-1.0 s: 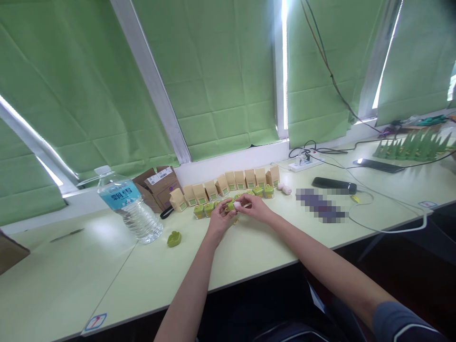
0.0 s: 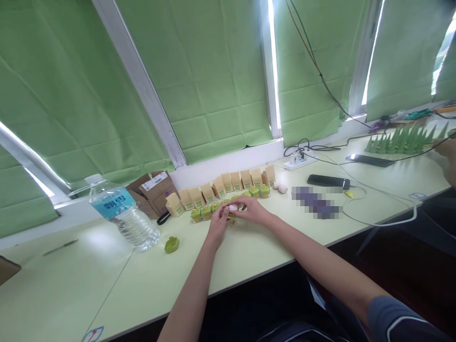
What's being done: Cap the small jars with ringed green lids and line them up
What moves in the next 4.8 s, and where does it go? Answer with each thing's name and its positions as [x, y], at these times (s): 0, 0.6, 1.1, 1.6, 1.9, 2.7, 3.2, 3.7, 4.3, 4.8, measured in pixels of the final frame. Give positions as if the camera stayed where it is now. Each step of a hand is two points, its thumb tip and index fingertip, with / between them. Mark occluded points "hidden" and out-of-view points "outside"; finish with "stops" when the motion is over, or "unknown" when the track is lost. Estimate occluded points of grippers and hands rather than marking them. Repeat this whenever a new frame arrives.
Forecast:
right hand: [233, 212]/[227, 206] [232, 213]/[229, 206] [232, 214]/[231, 208] [233, 215]/[234, 213] [232, 213]/[229, 208] [233, 218]/[230, 211] [234, 217]/[232, 210] [233, 218]/[230, 208] [238, 222]/[237, 222] [236, 213]/[234, 207]

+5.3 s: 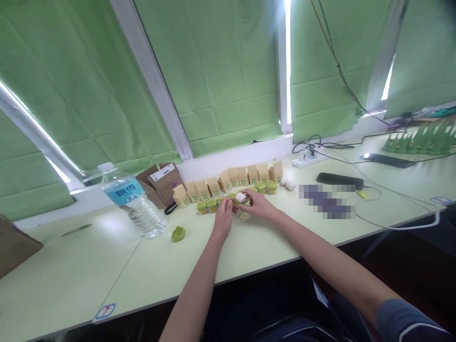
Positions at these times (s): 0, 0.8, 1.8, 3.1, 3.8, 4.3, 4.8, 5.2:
small clear jar: hidden hidden [226, 184] [233, 204] [235, 207] stops
left hand: [233, 199]/[235, 201] [231, 193]/[233, 189] [221, 179]/[224, 175] [239, 210]/[234, 199] [241, 209]/[237, 196] stops
right hand: [239, 206]/[240, 195] [239, 208]/[240, 196] [241, 202]/[243, 192] [239, 203]/[239, 190] [239, 207]/[238, 194] [242, 198]/[240, 195] [245, 194]/[244, 195] [245, 194]/[243, 195]

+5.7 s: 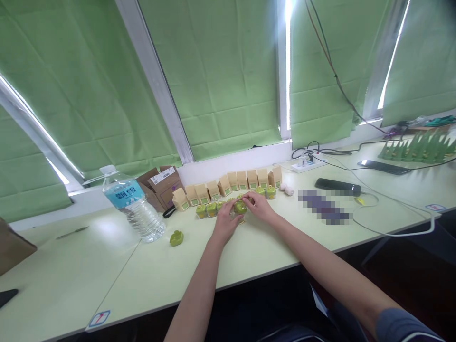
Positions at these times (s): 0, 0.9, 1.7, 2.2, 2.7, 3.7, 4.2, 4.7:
green jar lid: [239, 206] [243, 202] [238, 204] [235, 204] [232, 208] [191, 212] stops
small clear jar: [237, 213] [238, 208] [237, 210] [235, 211] [233, 214] [192, 216] stops
left hand: [241, 215]/[239, 199] [236, 205]/[233, 201] [239, 207]/[235, 201] [242, 211]/[235, 203] [242, 214]/[233, 206] [198, 219]/[191, 211] [188, 213]/[186, 207] [183, 213]/[181, 208]
right hand: [244, 199]/[242, 201] [238, 214]/[239, 201] [238, 214]/[240, 204] [241, 215]/[238, 203] [242, 223]/[246, 221] stops

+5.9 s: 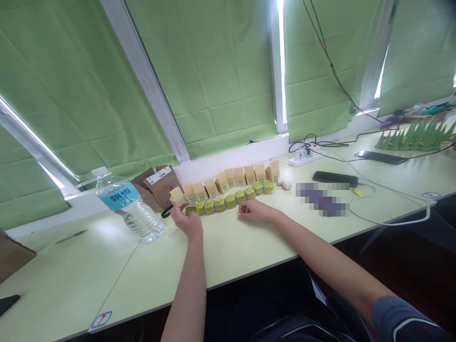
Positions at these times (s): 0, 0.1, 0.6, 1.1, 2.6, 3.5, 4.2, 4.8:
green jar lid: [190, 210] [209, 206] [231, 215] [231, 207] [235, 210] [236, 209] [236, 211] [234, 206]
left hand: [190, 213]/[188, 205] [208, 210]/[209, 199] [235, 211]/[237, 206] [236, 214]/[234, 201] [238, 216]/[239, 204] [239, 216]/[240, 203] [238, 217]/[241, 205] [234, 213]/[237, 200]
right hand: [240, 216]/[242, 215] [238, 214]/[241, 213] [237, 214]/[238, 214] [240, 208]/[239, 207] [240, 210]/[238, 210] [241, 210]/[239, 211] [240, 212]/[238, 213] [240, 203]/[236, 204]

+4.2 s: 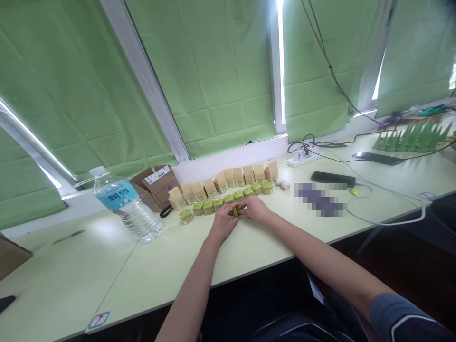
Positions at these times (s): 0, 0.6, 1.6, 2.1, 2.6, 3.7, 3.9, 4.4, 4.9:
left hand: [237, 217]/[240, 205] [233, 213]/[236, 200] [236, 209]/[237, 203] [235, 210]/[237, 205] [235, 211]/[236, 204] [236, 212]/[233, 217] stops
right hand: [238, 212]/[237, 213] [239, 203]/[235, 204] [236, 209]/[238, 207] [237, 210]/[239, 208] [240, 211]/[239, 209] stops

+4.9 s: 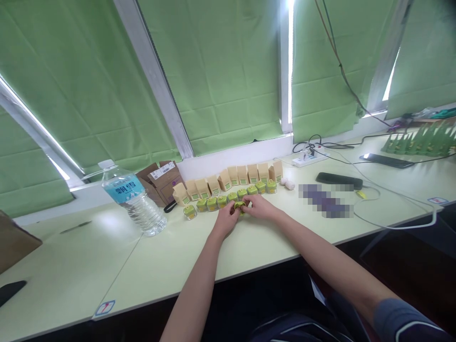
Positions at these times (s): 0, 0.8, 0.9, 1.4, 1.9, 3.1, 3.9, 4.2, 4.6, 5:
pale pink ball: [290, 184] [290, 184] [290, 184] [284, 187] [250, 185] [240, 201] [240, 198] [240, 199] stops
left hand: [239, 209]/[236, 214] [236, 206]/[232, 214] [236, 206]/[232, 214] [235, 206]/[230, 208] [236, 203]/[238, 205] [242, 209]/[236, 194] stops
right hand: [242, 208]/[244, 209] [252, 186]/[251, 190] [264, 178]/[263, 181] [288, 191]/[286, 185] [250, 189]/[250, 182] [238, 203]/[238, 198] [242, 198]/[240, 193] [241, 201]/[240, 192] [238, 204]/[239, 200] [238, 204]/[238, 201]

